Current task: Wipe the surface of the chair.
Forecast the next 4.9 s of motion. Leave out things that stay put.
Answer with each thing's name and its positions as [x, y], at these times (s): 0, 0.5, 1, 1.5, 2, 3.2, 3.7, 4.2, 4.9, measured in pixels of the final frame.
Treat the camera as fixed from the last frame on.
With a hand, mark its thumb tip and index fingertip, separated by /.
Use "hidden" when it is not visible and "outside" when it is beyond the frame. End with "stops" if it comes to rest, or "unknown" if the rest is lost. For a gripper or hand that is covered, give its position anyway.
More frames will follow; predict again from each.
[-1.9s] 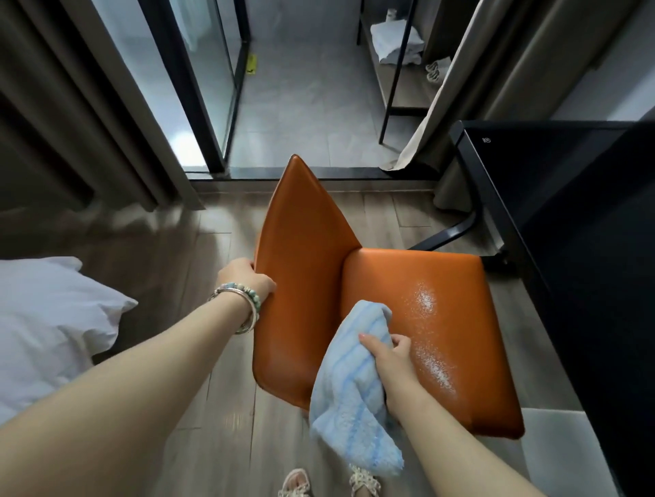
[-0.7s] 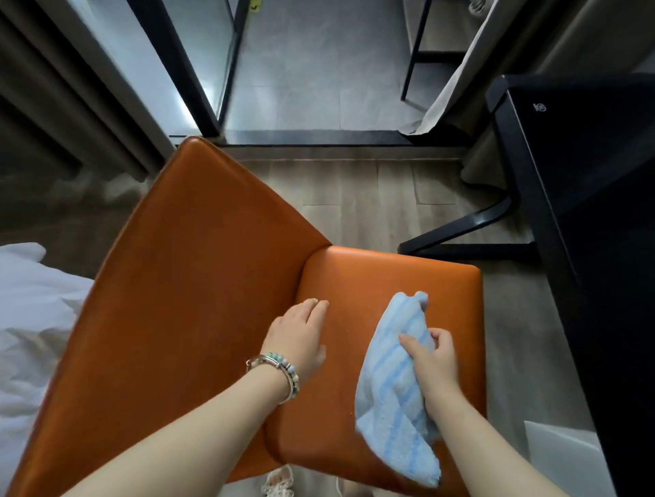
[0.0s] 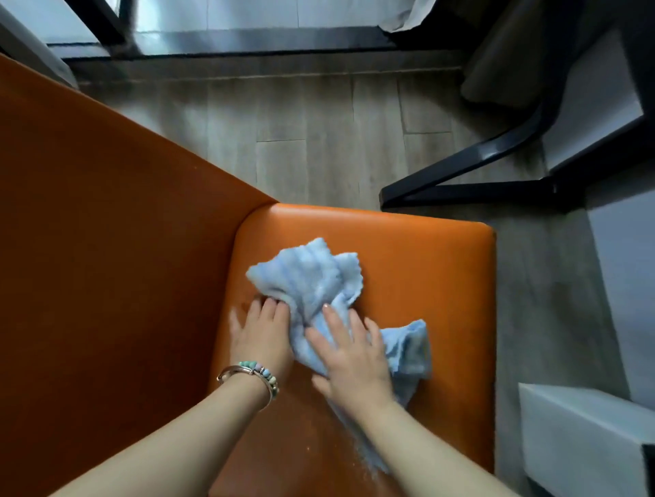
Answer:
light blue striped cloth: [330, 313] [379, 299] [485, 313] [501, 304] [347, 240] [475, 238] [481, 350] [465, 363] [442, 270]
left hand: [284, 322]/[289, 294] [290, 323]/[292, 278] [307, 305]/[294, 276] [314, 290]/[304, 249] [279, 274]/[260, 231] [294, 264]/[282, 229] [351, 315]/[361, 274] [331, 371]/[340, 324] [323, 370]/[327, 326]
right hand: [316, 389]/[314, 331] [338, 333]/[349, 300] [517, 258]/[554, 268] [518, 279]/[538, 281] [296, 220]/[293, 195] [472, 204]/[478, 191] [498, 316]/[495, 309] [476, 336]/[495, 315] [404, 285]/[416, 254]

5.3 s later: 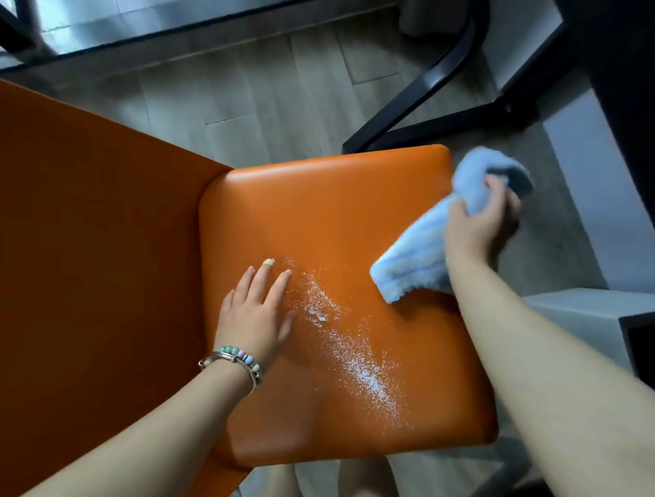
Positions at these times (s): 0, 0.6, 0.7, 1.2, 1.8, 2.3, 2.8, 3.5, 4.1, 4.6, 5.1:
light blue striped cloth: [450, 225] [475, 287] [492, 231] [492, 230] [412, 181] [409, 266] [428, 410] outside outside outside outside
left hand: [296, 303]/[287, 260] [287, 308]/[277, 264] [289, 308]/[279, 266] [294, 320]/[285, 273] [276, 317]/[265, 274] [297, 330]/[291, 282] [300, 426]/[308, 371] outside/[382, 463] outside [325, 470]/[342, 476] [301, 453]/[289, 427]
right hand: [461, 199]/[485, 175] [517, 264]/[536, 251] [497, 226]/[520, 201] [509, 229]/[537, 208] [421, 193]/[397, 158] [447, 324]/[412, 306] [452, 479]/[432, 458] outside outside outside outside/[390, 449]

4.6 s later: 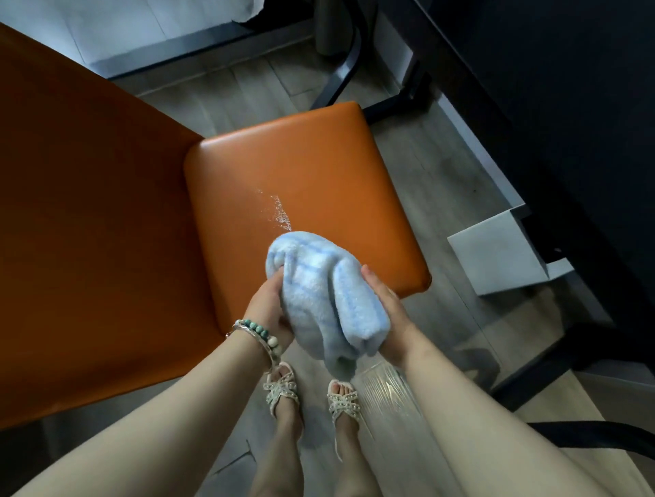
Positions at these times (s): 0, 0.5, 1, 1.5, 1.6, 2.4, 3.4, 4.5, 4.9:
light blue striped cloth: [325, 295] [331, 280] [399, 243] [375, 172] [365, 177] [294, 202] [270, 216] [280, 119] [215, 174]
left hand: [301, 263]/[314, 272] [285, 263]/[276, 264] [250, 292]/[235, 272] [254, 271]/[232, 249] [248, 267]/[227, 245] [238, 264]/[224, 243] [218, 270]/[208, 245] [199, 262]/[203, 250] [204, 256]/[206, 248]
right hand: [358, 264]/[335, 277] [336, 265]/[342, 251] [389, 251]/[397, 224] [376, 195]/[362, 176] [363, 204]/[350, 183] [301, 216]/[281, 208] [278, 229]/[259, 223] [281, 132]/[267, 109] [227, 176]/[205, 173]

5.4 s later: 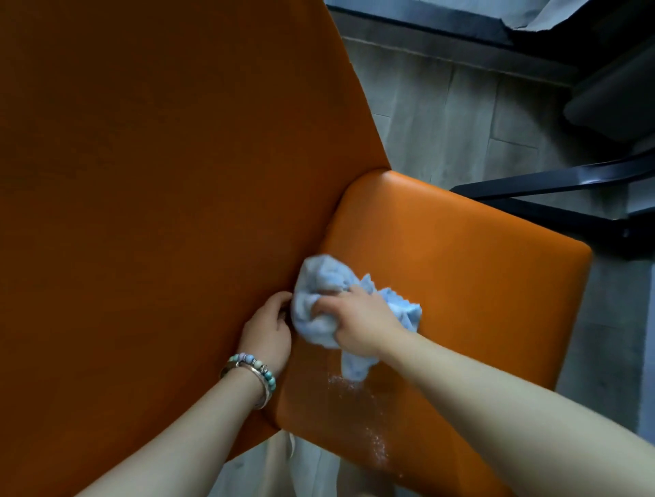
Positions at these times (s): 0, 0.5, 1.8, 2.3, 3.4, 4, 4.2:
light blue striped cloth: [343, 307] [342, 289] [327, 324] [343, 381] outside [348, 456] outside
left hand: [275, 318]/[290, 290] [271, 330]/[286, 299] [246, 352]/[255, 310] [270, 388]/[276, 344] [295, 451]/[306, 410] [261, 446]/[271, 406] [257, 453]/[269, 416]
right hand: [336, 319]/[309, 303] [324, 315]/[302, 280] [295, 350]/[285, 310] [340, 414]/[309, 387] outside outside/[308, 491] outside

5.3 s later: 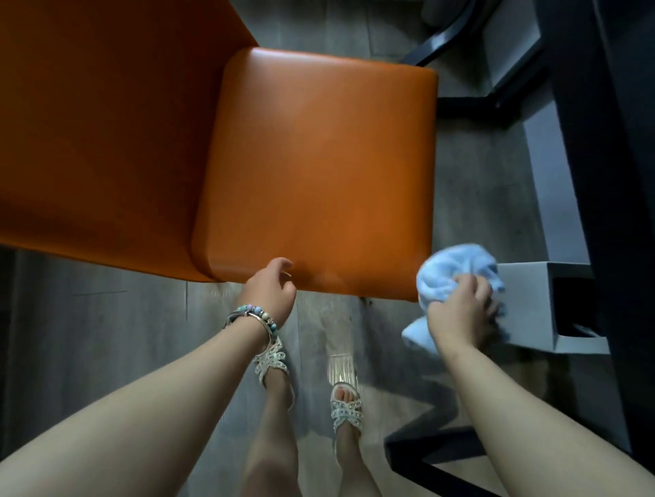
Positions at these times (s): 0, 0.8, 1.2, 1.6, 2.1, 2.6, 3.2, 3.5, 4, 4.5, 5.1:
light blue striped cloth: [455, 292] [365, 224] [414, 177] [392, 119] [340, 69] [407, 71] [367, 222] [436, 287] [305, 223] [365, 148] [496, 164]
left hand: [287, 276]/[288, 257] [270, 227]/[274, 192] [261, 222]/[267, 188] [281, 167]/[283, 137] [285, 127]/[278, 93] [258, 149]/[251, 116] [259, 181]/[252, 150] [260, 211]/[262, 176] [216, 223]/[227, 188] [257, 193]/[260, 161] [272, 159]/[275, 133]
right hand: [444, 302]/[456, 279] [347, 280]/[344, 238] [398, 198]/[417, 174] [376, 132]/[384, 107] [337, 91]/[336, 65] [388, 90]/[401, 70] [368, 269]/[354, 225] [421, 285]/[448, 290] [286, 272]/[281, 221] [363, 189]/[354, 148] [488, 154]/[508, 155]

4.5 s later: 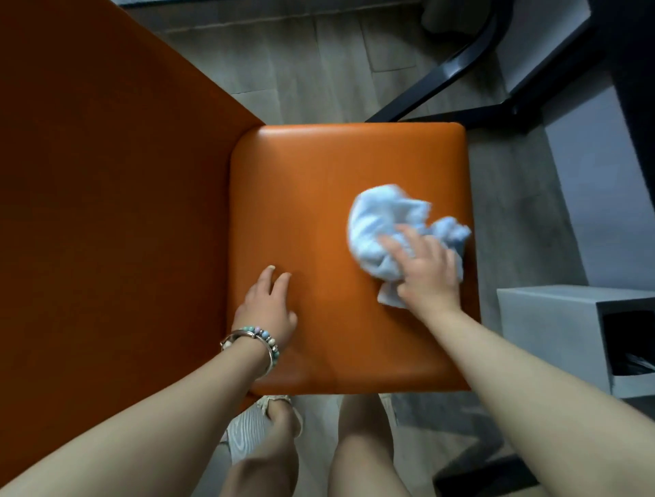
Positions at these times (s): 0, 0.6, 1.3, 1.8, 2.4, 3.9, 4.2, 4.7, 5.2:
light blue striped cloth: [399, 238] [551, 248] [428, 157] [266, 176] [247, 213] [306, 246] outside [281, 165] [275, 154]
left hand: [289, 305]/[286, 264] [301, 268]/[298, 233] [266, 277]/[253, 245] [232, 299]/[211, 269] [216, 312]/[191, 280] [113, 367]/[83, 291] [183, 379]/[158, 315] [243, 341]/[222, 295] [273, 339]/[240, 305]
right hand: [402, 282]/[388, 240] [542, 239]/[563, 234] [418, 182]/[428, 146] [254, 180]/[249, 163] [227, 260]/[231, 262] [303, 167]/[311, 175] [301, 51]/[321, 60] [235, 220]/[227, 188] [228, 209]/[223, 189]

